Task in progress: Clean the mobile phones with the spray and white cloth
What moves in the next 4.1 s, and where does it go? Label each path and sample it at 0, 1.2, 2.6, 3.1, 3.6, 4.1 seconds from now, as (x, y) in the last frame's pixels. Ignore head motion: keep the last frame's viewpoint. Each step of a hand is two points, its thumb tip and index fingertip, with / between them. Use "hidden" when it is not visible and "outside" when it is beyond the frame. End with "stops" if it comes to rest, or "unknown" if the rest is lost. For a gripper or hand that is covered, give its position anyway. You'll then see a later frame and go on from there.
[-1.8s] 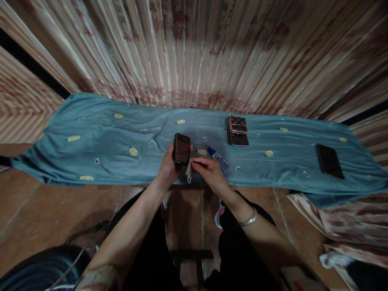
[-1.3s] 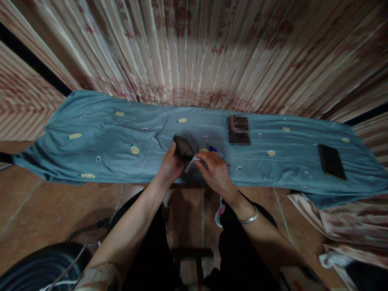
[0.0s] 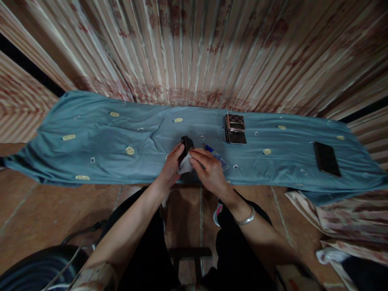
black mobile phone: (186, 148) (189, 157) (189, 155) (191, 159) (185, 150) (183, 150)
small white cloth: (186, 164) (192, 153) (189, 155) (195, 152) (181, 161) (192, 157)
left hand: (186, 145)/(187, 145) (190, 147)/(193, 150) (188, 146)/(191, 150) (193, 149)/(194, 152) (181, 142)/(184, 149) (177, 138)/(183, 144)
right hand: (191, 158)/(184, 154) (193, 157)/(183, 150) (192, 162)/(182, 153) (197, 158)/(188, 148) (186, 172)/(175, 162) (195, 160)/(185, 153)

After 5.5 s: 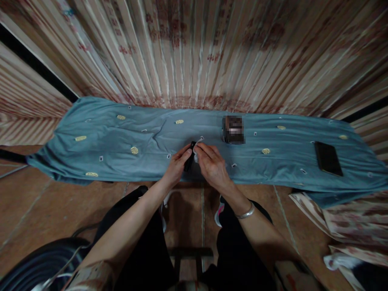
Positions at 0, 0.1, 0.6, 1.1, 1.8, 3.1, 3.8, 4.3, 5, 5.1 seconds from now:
black mobile phone: (190, 157) (190, 158) (188, 157) (187, 157) (184, 151) (187, 160) (186, 159) (182, 154) (185, 158) (185, 157)
small white cloth: (196, 150) (198, 150) (194, 151) (194, 151) (181, 160) (194, 155) (195, 154) (185, 161) (189, 157) (186, 159)
left hand: (194, 150)/(194, 146) (195, 150)/(195, 146) (192, 149)/(192, 145) (191, 149)/(192, 145) (181, 142)/(182, 149) (188, 148)/(190, 155) (187, 147)/(187, 155) (180, 143)/(179, 151) (187, 148)/(187, 154) (184, 148)/(185, 153)
right hand: (198, 155)/(190, 147) (199, 154)/(192, 146) (196, 157)/(189, 149) (195, 158)/(187, 151) (184, 168)/(176, 162) (195, 154)/(189, 148) (197, 153)/(190, 147) (187, 164)/(179, 158) (190, 160)/(182, 153) (187, 163)/(180, 156)

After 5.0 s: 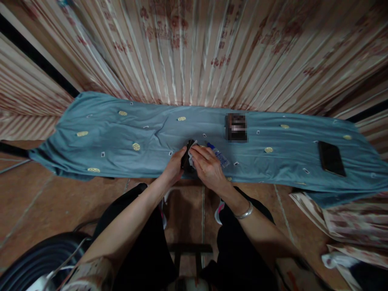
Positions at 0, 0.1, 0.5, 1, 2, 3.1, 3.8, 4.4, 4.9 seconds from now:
black mobile phone: (187, 155) (187, 154) (186, 150) (192, 159) (184, 149) (183, 149) (184, 150) (179, 148) (184, 147)
small white cloth: (192, 154) (189, 156) (183, 159) (197, 150) (192, 153) (183, 158) (181, 158) (186, 157) (181, 160)
left hand: (190, 145)/(190, 151) (187, 145)/(188, 150) (186, 141)/(185, 150) (196, 148)/(197, 151) (182, 137)/(182, 147) (178, 140)/(179, 144) (178, 145)/(181, 145) (172, 142)/(176, 141) (181, 142)/(182, 137)
right hand: (193, 157)/(185, 150) (190, 160)/(182, 153) (187, 164)/(177, 158) (199, 152)/(192, 145) (194, 156)/(185, 150) (186, 162)/(178, 157) (182, 162)/(175, 156) (187, 161)/(180, 154) (184, 164)/(175, 157)

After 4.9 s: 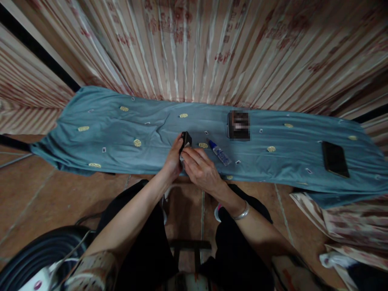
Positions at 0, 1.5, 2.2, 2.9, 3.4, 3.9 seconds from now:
black mobile phone: (186, 144) (195, 156) (192, 151) (185, 145) (184, 145) (181, 144)
small white cloth: (182, 157) (205, 147) (202, 146) (194, 153) (193, 154) (189, 159)
left hand: (182, 140)/(183, 134) (199, 147)/(199, 143) (189, 141)/(192, 146) (179, 134)/(183, 140) (177, 137)/(180, 140) (174, 139)/(180, 137)
right hand: (185, 161)/(177, 154) (206, 143)/(199, 144) (202, 143)/(198, 139) (195, 153)/(190, 146) (194, 153)/(190, 148) (191, 159)/(187, 151)

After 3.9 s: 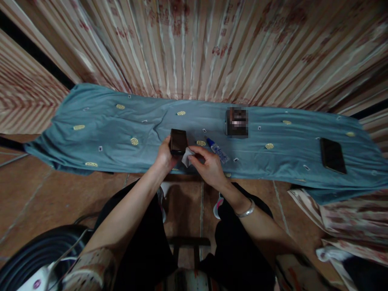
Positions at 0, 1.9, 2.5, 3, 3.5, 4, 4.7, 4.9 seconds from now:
black mobile phone: (178, 142) (184, 145) (184, 144) (193, 152) (187, 146) (188, 146) (193, 149) (192, 149)
small white cloth: (187, 157) (182, 154) (186, 156) (202, 143) (198, 148) (199, 146) (204, 143) (204, 143)
left hand: (171, 137)/(178, 135) (179, 139)/(182, 142) (179, 136)/(183, 139) (192, 141)/(195, 144) (184, 137)/(185, 141) (183, 133)/(182, 138) (203, 154)/(195, 144) (202, 153)/(194, 142)
right hand: (188, 157)/(185, 149) (185, 157)/(175, 152) (188, 154)/(181, 150) (202, 140)/(197, 138) (195, 144)/(194, 150) (197, 142)/(198, 144) (201, 139)/(201, 139) (202, 139)/(200, 139)

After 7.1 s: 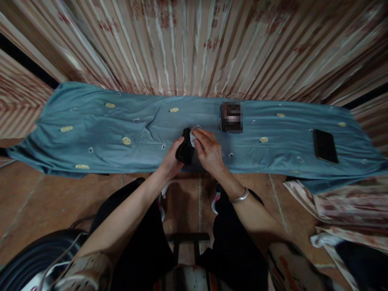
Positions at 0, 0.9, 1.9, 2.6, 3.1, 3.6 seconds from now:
black mobile phone: (186, 147) (179, 140) (189, 150) (188, 149) (189, 148) (183, 141)
small white cloth: (193, 137) (180, 149) (195, 138) (190, 143) (197, 139) (193, 144)
left hand: (184, 136)/(189, 137) (174, 131)/(181, 137) (187, 139)/(193, 139) (187, 138)/(190, 140) (188, 136)/(192, 139) (178, 133)/(184, 136)
right hand: (195, 139)/(188, 132) (185, 155)/(173, 148) (198, 141)/(189, 135) (193, 146)/(184, 139) (200, 140)/(193, 133) (194, 145)/(187, 139)

